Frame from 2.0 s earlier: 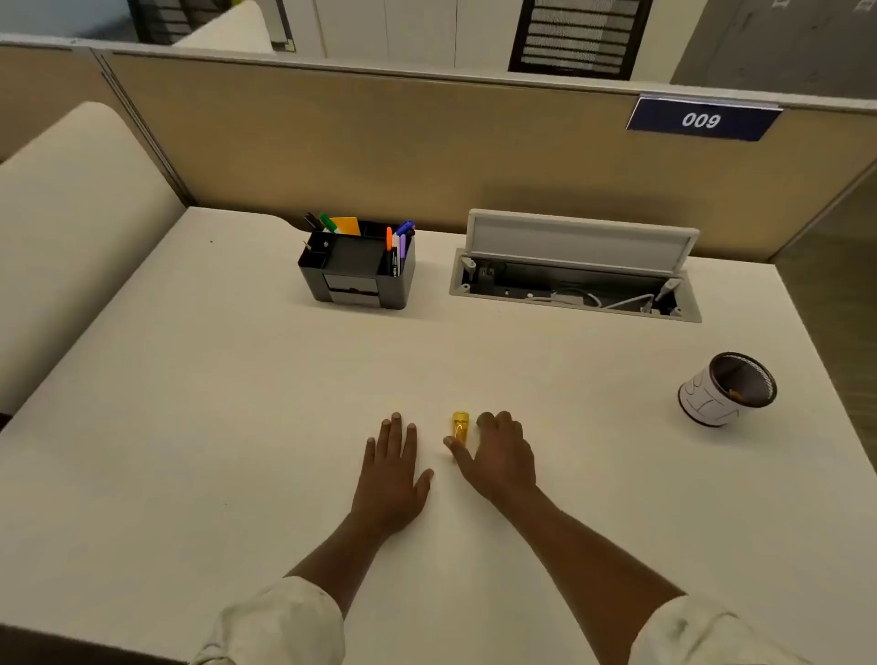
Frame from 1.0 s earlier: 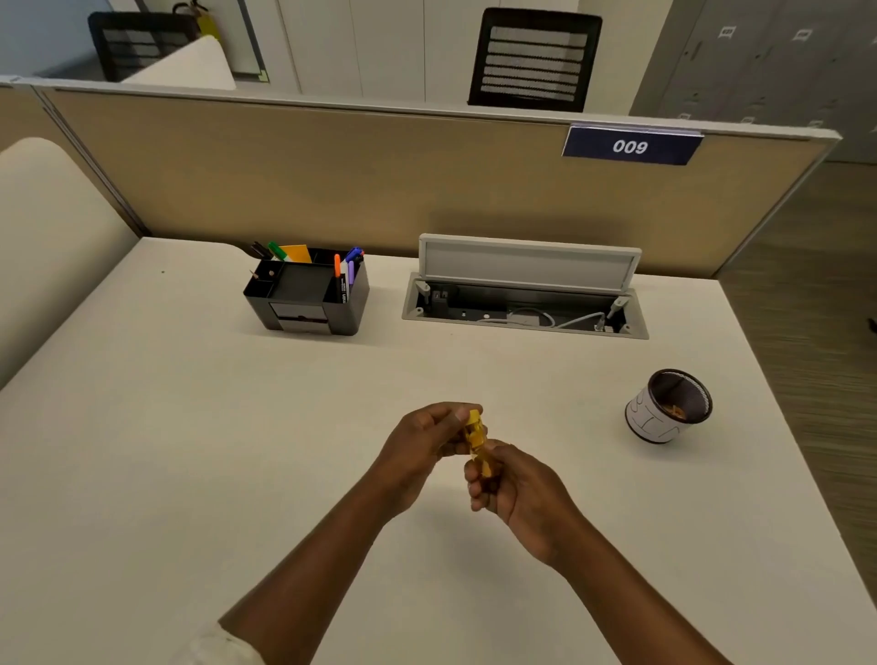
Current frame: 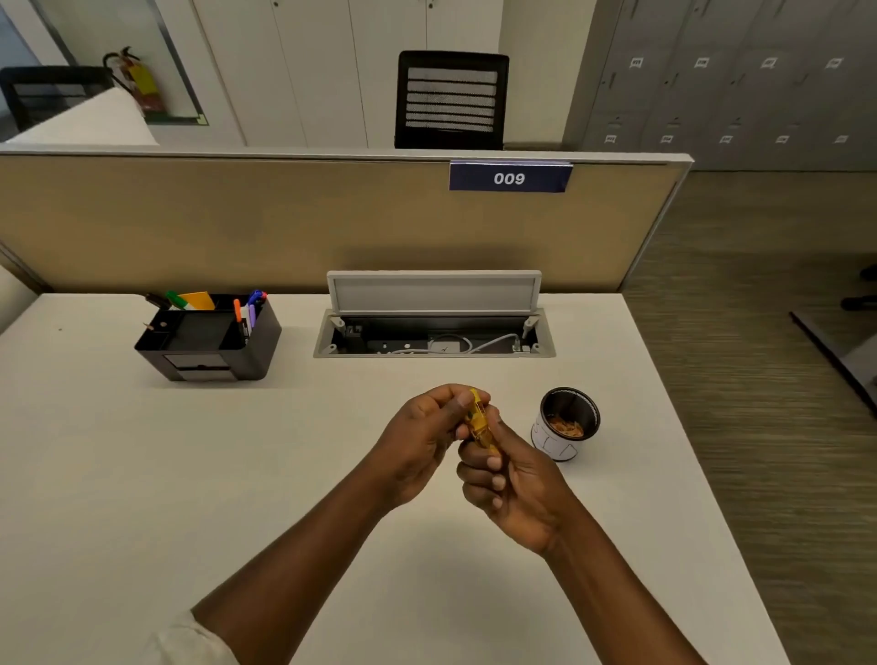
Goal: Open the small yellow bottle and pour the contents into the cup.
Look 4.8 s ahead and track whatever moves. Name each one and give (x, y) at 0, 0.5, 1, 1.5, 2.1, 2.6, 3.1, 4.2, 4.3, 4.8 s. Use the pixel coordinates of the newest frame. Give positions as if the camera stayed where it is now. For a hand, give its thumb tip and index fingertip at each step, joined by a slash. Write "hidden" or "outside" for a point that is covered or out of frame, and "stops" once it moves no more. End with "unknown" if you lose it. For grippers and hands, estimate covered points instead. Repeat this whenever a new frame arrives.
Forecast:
small yellow bottle: (481, 428) (541, 389) (572, 382) (582, 382) (590, 394) (586, 408) (587, 398) (588, 392) (585, 392) (579, 391)
yellow bottle cap: (474, 399) (529, 374) (558, 364) (569, 368) (567, 376) (556, 403) (553, 406) (545, 410) stops
left hand: (466, 392)/(488, 398) (532, 374)/(535, 373) (560, 364)/(563, 362) (571, 359)/(572, 368) (563, 367)/(564, 376) (556, 390)/(556, 400) (560, 403)/(565, 395) (548, 407)/(552, 394) stops
right hand: (487, 410)/(454, 436) (539, 397)/(528, 401) (574, 389)/(559, 393) (582, 385)/(569, 383) (602, 400)/(599, 384) (586, 413)/(583, 394) (580, 402)/(597, 384) (581, 399)/(596, 362) (576, 402)/(586, 366) (576, 393)/(603, 353)

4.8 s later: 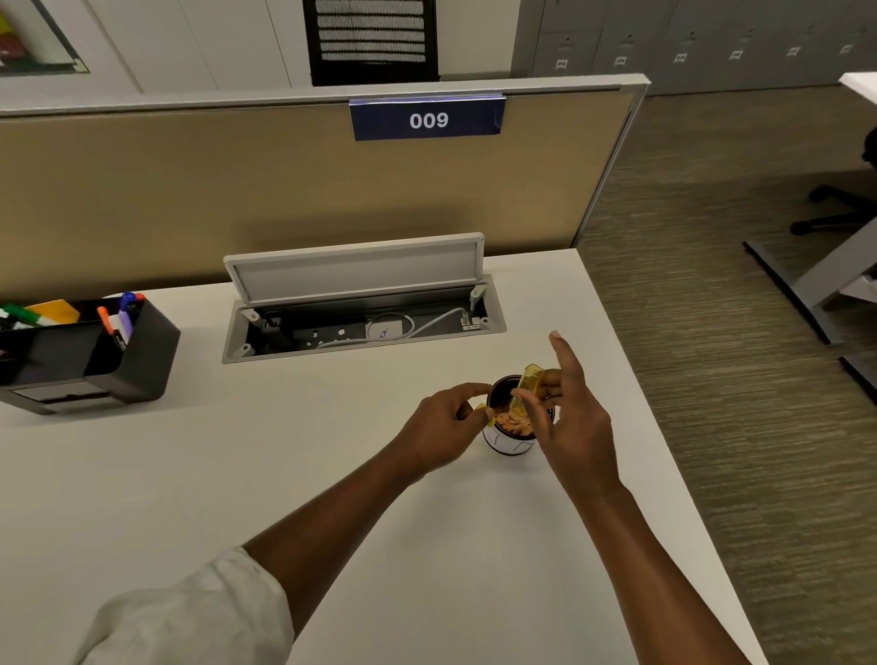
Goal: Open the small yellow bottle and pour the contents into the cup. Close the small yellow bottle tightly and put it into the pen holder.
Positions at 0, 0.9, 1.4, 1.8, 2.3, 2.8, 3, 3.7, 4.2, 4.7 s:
small yellow bottle: (526, 388) (541, 381) (506, 403) (447, 434) (356, 491) (228, 576) (176, 613) outside (33, 642) (26, 596)
yellow bottle cap: (486, 410) (481, 394) (453, 396) (405, 433) (329, 470) (202, 553) (124, 591) (12, 634) (1, 589) outside
left hand: (490, 409)/(495, 387) (480, 392)/(487, 386) (450, 401)/(459, 385) (403, 437)/(415, 419) (317, 473)/(341, 466) (189, 570)/(229, 529) (77, 622)/(153, 552) outside/(51, 605) outside/(19, 550) outside/(9, 535)
right hand: (522, 394)/(552, 341) (556, 384)/(569, 361) (529, 406)/(544, 380) (460, 441)/(477, 411) (351, 522)/(361, 461) (223, 611)/(233, 558) (156, 649)/(177, 586) outside (18, 650)/(20, 633) (16, 585)/(14, 574)

